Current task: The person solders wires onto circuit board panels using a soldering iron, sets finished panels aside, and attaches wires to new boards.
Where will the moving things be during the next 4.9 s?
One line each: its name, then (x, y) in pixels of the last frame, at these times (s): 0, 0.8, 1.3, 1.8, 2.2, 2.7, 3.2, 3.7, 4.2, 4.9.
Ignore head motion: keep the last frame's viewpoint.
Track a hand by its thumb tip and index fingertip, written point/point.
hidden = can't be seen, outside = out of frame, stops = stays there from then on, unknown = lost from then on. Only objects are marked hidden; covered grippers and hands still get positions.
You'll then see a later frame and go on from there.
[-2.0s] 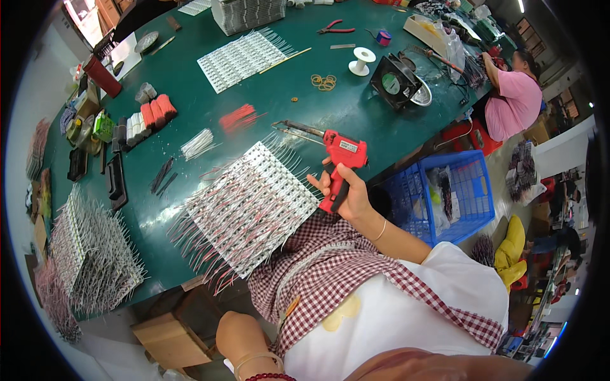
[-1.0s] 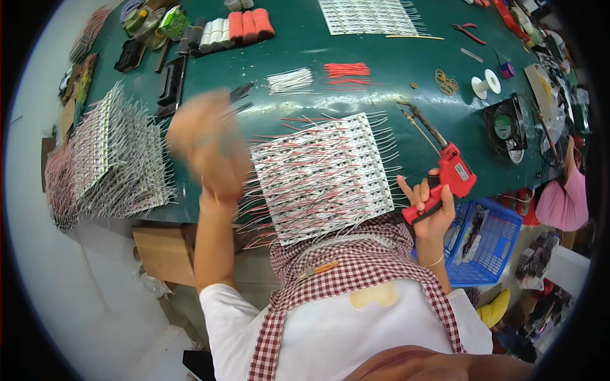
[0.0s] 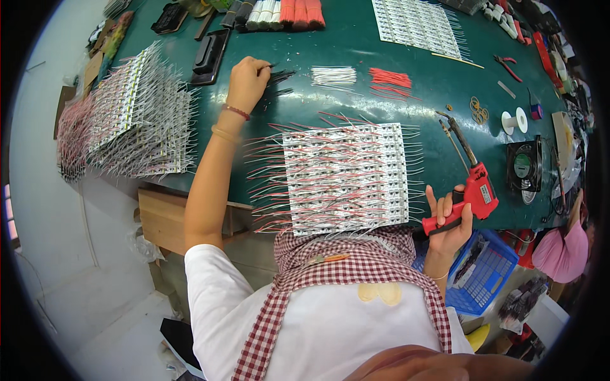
red soldering gun: (478, 187) (484, 184) (440, 168) (431, 178) (436, 179) (436, 186) (428, 185) (427, 186) (431, 186) (433, 190)
small bunch of black wires: (270, 69) (288, 91) (400, 197) (396, 206) (399, 211) stops
left hand: (268, 70)/(269, 65) (283, 88)/(291, 87) (396, 200)/(395, 198) (392, 204)/(388, 201) (395, 212)/(392, 208) (397, 214)/(394, 209) (393, 212)/(390, 208) (395, 211)/(394, 207) (395, 211)/(394, 204) (396, 213)/(396, 208)
right hand: (471, 203)/(458, 186) (473, 204)/(465, 183) (408, 198)/(415, 182) (404, 206)/(410, 200) (406, 211)/(410, 208) stops

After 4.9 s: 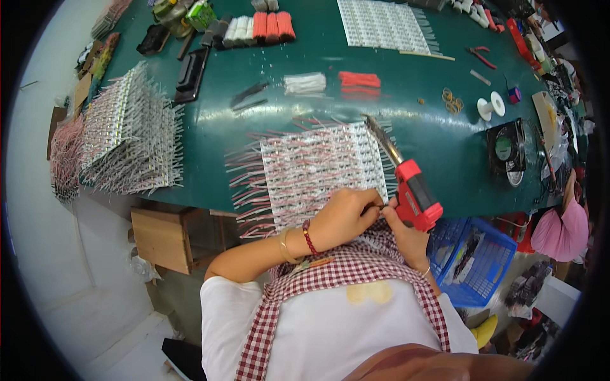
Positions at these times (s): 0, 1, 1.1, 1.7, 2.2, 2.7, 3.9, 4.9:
red soldering gun: (412, 183) (438, 168) (432, 170) (408, 174) (408, 177) (421, 175) (403, 193) (407, 205)
small bunch of black wires: (380, 207) (337, 133) (337, 130) (352, 133) (352, 134) (351, 134) (355, 140) (357, 149)
left hand: (377, 209)/(377, 205) (326, 144)/(335, 135) (322, 141)/(334, 132) (332, 139)/(349, 133) (335, 137)/(348, 133) (337, 134)/(348, 133) (340, 147)/(351, 142) (342, 155)/(353, 151)
right hand: (385, 210)/(391, 204) (430, 197)/(423, 177) (427, 196)/(421, 182) (399, 200)/(403, 197) (396, 203)/(401, 200) (409, 201)/(409, 201) (393, 219)/(398, 211) (393, 230)/(397, 221)

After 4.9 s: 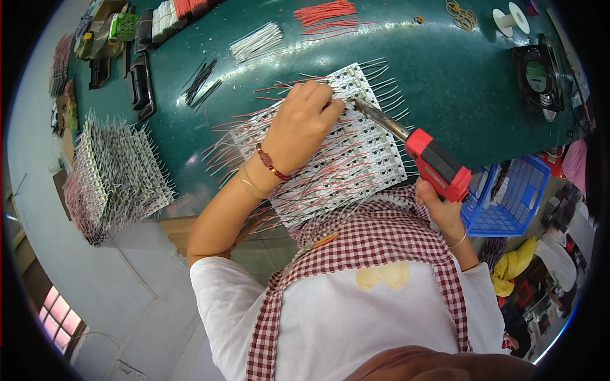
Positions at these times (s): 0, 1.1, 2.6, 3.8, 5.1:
red soldering gun: (425, 153) (429, 168) (433, 169) (429, 180) (437, 185)
small bunch of black wires: (345, 102) (351, 113) hidden (354, 125) hidden
left hand: (329, 114)/(341, 106) (333, 127)/(345, 117) (334, 127)/(345, 117) (339, 138)/(351, 128) (335, 144)/(346, 135)
right hand: (412, 187)/(416, 174) (416, 197)/(418, 188) (417, 200)/(419, 191) (416, 207)/(418, 193) (423, 210)/(423, 202)

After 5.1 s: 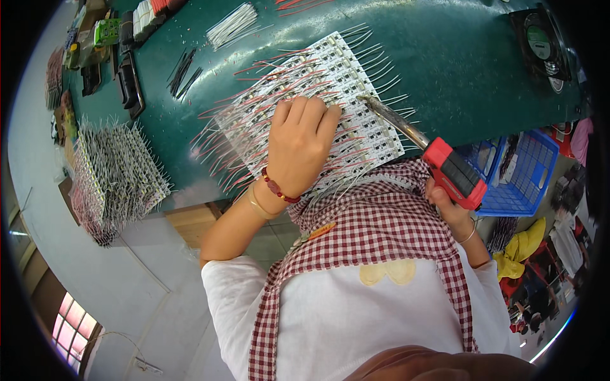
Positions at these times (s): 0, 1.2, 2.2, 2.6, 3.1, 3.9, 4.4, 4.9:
red soldering gun: (442, 162) (441, 166) (442, 163) (446, 168) (437, 176) (441, 173) (451, 171) (437, 169)
left hand: (326, 121)/(337, 110) (335, 125)/(347, 113) (334, 122)/(347, 112) (338, 132)/(351, 123) (340, 133)/(352, 122) (338, 133)/(350, 124) stops
right hand: (428, 189)/(427, 181) (424, 194)/(427, 184) (428, 193)/(428, 184) (432, 195)/(431, 186) (426, 202)/(430, 191) (428, 199)/(431, 188) (435, 200)/(434, 192) (425, 199)/(428, 190)

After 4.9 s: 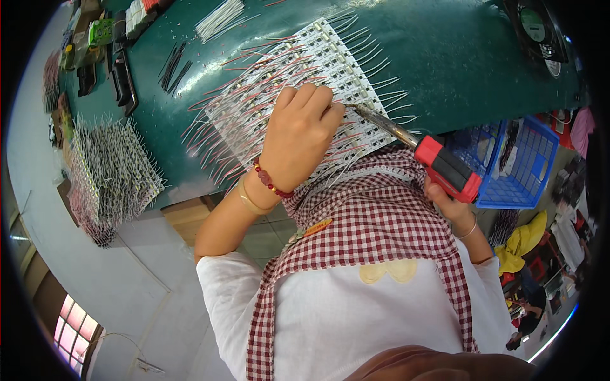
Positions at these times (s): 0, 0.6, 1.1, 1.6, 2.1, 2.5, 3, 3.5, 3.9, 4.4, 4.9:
red soldering gun: (435, 158) (449, 164) (442, 169) (443, 168) (449, 168) (452, 170) (442, 174) (439, 176) (445, 175) (439, 175) (456, 175)
small bunch of black wires: (347, 105) hidden hidden (352, 116) (353, 118) (354, 121) (355, 123) hidden hidden hidden hidden
left hand: (326, 119)/(341, 111) (331, 126)/(346, 114) (335, 128)/(348, 118) (335, 133)/(347, 119) (338, 133)/(348, 120) (340, 135)/(345, 123) (336, 138)/(350, 128) (342, 139)/(352, 128) (344, 141)/(351, 130) (345, 144)/(354, 127) (336, 137)/(350, 125)
right hand: (423, 189)/(425, 179) (436, 192)/(432, 185) (429, 196)/(430, 188) (430, 197)/(431, 190) (433, 197)/(433, 189) (438, 197)/(436, 190) (429, 201)/(431, 194) (425, 201)/(430, 191) (431, 202)/(433, 193) (427, 204)/(431, 190) (439, 204)/(437, 194)

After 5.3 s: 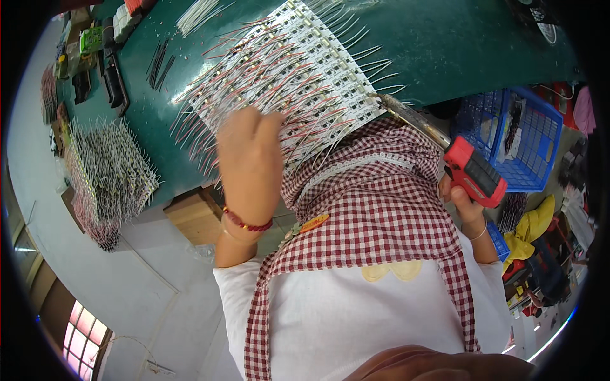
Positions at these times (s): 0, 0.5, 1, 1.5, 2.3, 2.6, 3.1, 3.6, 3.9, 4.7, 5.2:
red soldering gun: (463, 161) (455, 162) (451, 164) (444, 168) (481, 139) (484, 133) (486, 129) (475, 138) (457, 153) (444, 159) (446, 160)
single black wire: hidden hidden hidden hidden (163, 50) (170, 57) (170, 57) (260, 78) (347, 112) stops
left hand: (267, 128)/(277, 119) (334, 127)/(344, 117) (330, 130)/(346, 117) (331, 132)/(343, 118) (163, 63)/(158, 59) (169, 66)/(165, 65) (170, 64)/(167, 64) (315, 122)/(330, 108) (333, 132)/(344, 116) (325, 125)/(344, 111) (327, 124)/(343, 112)
right hand: (447, 190)/(442, 181) (440, 191)/(439, 186) (437, 191)/(436, 189) (431, 194)/(435, 187) (465, 171)/(457, 137) (470, 162)/(462, 129) (473, 157)/(464, 126) (466, 167)/(454, 136) (444, 182)/(440, 160) (432, 184)/(431, 171) (434, 187)/(434, 177)

